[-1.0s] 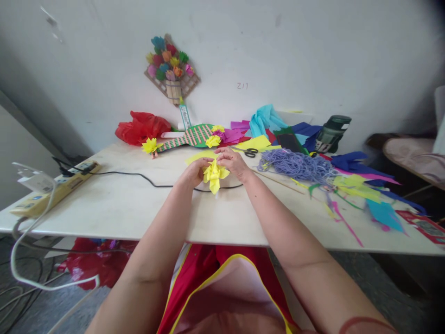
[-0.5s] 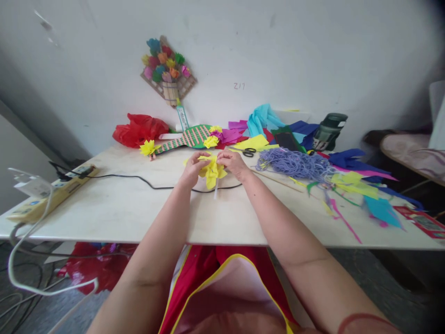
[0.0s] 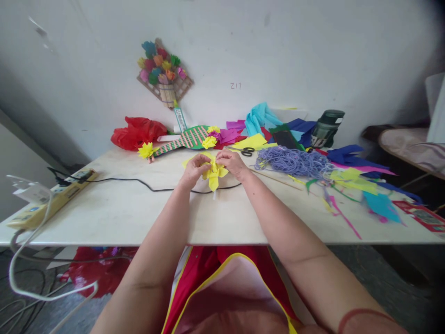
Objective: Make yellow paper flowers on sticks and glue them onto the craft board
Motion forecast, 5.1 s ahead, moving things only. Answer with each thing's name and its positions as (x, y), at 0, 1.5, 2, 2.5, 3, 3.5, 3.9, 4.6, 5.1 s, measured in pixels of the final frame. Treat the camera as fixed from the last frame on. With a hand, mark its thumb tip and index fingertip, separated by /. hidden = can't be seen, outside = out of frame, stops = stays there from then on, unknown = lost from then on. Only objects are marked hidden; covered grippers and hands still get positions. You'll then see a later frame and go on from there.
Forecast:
thin wooden stick: (276, 180) (276, 180) (276, 180) (276, 180) (276, 180) (285, 184) (242, 152) (231, 149) (231, 149)
right hand: (217, 161)/(217, 163) (217, 163)/(216, 165) (216, 168)/(215, 168) (215, 167)/(216, 169) (249, 165)/(251, 162) (252, 169)/(253, 164) (240, 153)/(238, 157) (233, 149)/(233, 156) (233, 148)/(230, 153)

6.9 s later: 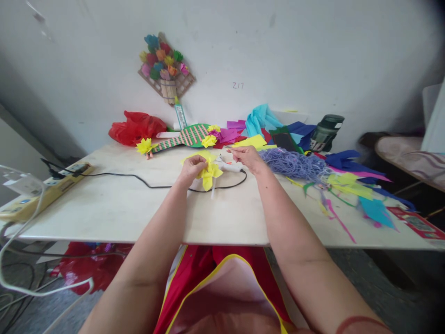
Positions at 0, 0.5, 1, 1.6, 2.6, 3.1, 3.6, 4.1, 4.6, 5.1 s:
thin wooden stick: (230, 150) (230, 150) (228, 154) (223, 160) (243, 136) (219, 158) (216, 159) stops
right hand: (230, 152)/(236, 160) (230, 144)/(227, 156) (225, 153)/(227, 157) (219, 157)/(220, 160) (239, 135)/(234, 144) (218, 155)/(219, 163) (215, 159)/(216, 165) (215, 160)/(211, 162) stops

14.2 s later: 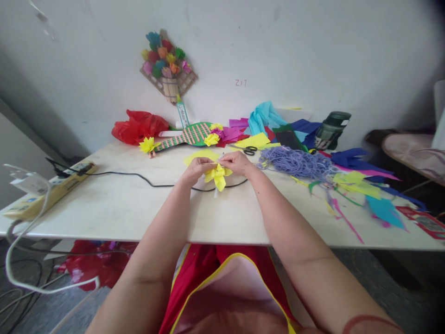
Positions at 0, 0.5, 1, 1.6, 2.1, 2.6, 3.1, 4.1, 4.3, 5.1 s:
left hand: (218, 166)/(215, 168) (216, 165)/(214, 168) (219, 165)/(213, 170) (223, 167)/(218, 171) (224, 167)/(220, 170) (225, 167)/(222, 170) (226, 168)/(222, 171) (220, 163)/(215, 169) (216, 158)/(214, 165) (214, 157)/(216, 162)
right hand: (220, 163)/(216, 164) (219, 163)/(215, 164) (220, 164)/(217, 165) (221, 165)/(226, 169) (224, 164)/(226, 167) (225, 167)/(228, 169) (224, 167)/(223, 170) (223, 165)/(220, 167) (223, 164)/(219, 165) (224, 162)/(219, 163)

